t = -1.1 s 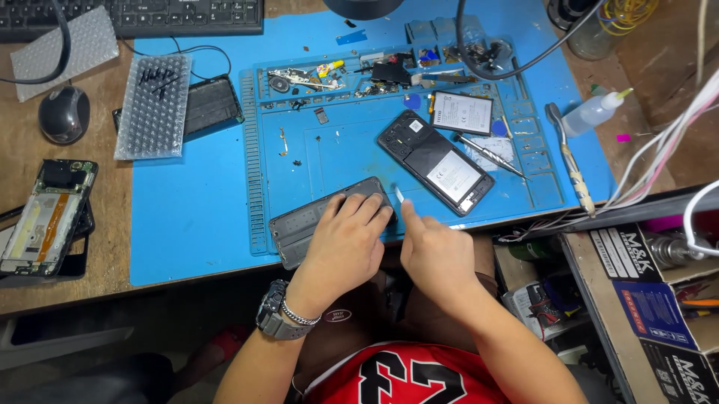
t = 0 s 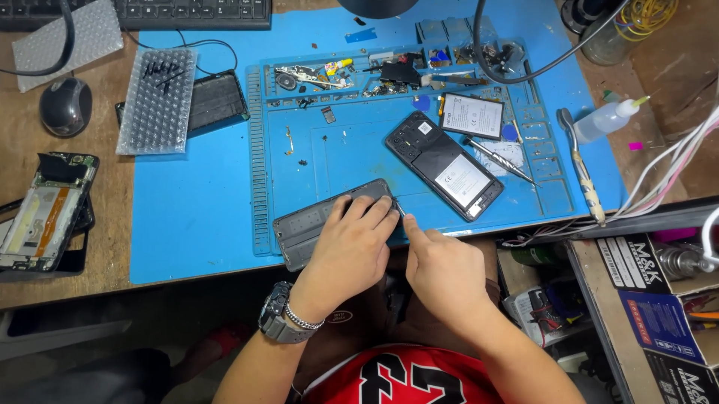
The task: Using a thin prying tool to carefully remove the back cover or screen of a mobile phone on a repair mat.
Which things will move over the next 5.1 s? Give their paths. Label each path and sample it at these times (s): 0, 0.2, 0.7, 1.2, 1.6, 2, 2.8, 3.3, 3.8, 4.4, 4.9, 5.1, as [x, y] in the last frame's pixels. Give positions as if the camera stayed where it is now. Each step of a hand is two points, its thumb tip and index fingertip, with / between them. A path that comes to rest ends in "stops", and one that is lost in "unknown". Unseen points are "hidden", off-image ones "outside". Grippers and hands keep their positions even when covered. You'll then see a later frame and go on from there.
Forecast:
thin metal prying tool: [402, 212] [401, 207] [401, 210] [397, 201] [425, 190] [403, 208] [404, 205] [401, 203] [405, 191] [400, 201] [402, 200] [412, 190]
right hand: [417, 243]/[407, 222] [419, 235]/[406, 217] [417, 238]/[405, 221] [412, 223]/[400, 207] [437, 220]/[430, 201] [415, 236]/[408, 218] [418, 234]/[408, 215] [413, 233]/[405, 213] [416, 221]/[408, 200] [416, 221]/[406, 214] [416, 224]/[405, 210] [427, 219]/[414, 202]

